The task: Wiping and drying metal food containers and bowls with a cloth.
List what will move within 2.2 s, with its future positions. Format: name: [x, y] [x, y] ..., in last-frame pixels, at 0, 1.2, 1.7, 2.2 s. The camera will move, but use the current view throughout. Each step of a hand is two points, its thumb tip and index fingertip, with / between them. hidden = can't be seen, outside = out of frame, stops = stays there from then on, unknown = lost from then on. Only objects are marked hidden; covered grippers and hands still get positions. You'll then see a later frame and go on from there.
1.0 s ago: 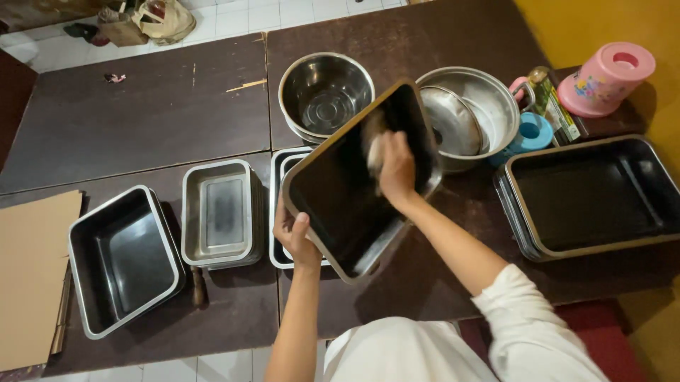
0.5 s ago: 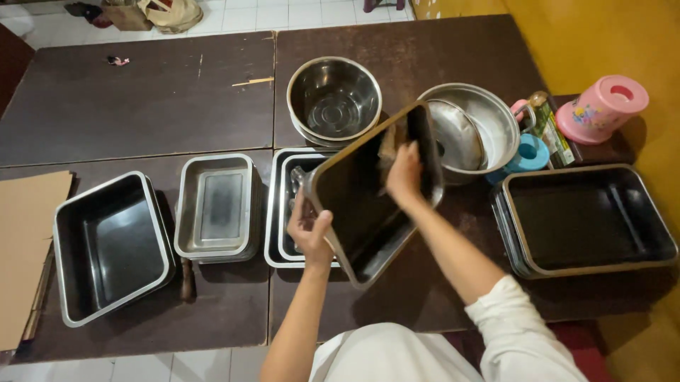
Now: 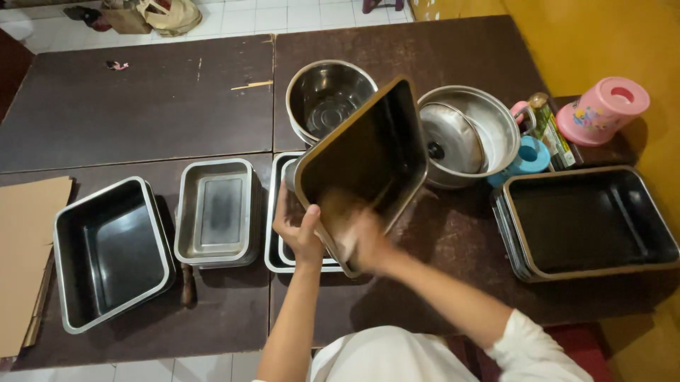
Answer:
large black rectangular metal tray: [361, 175] [362, 203] [398, 214] [378, 226]
beige wiping cloth: [343, 225] [396, 215] [357, 203] [406, 132]
left hand: [311, 208]/[289, 177] [303, 218]/[284, 192] [335, 227]/[314, 202] [303, 237]/[301, 214]
right hand: [356, 222]/[356, 209] [401, 223]/[403, 223] [366, 203]/[367, 188] [393, 150]/[395, 130]

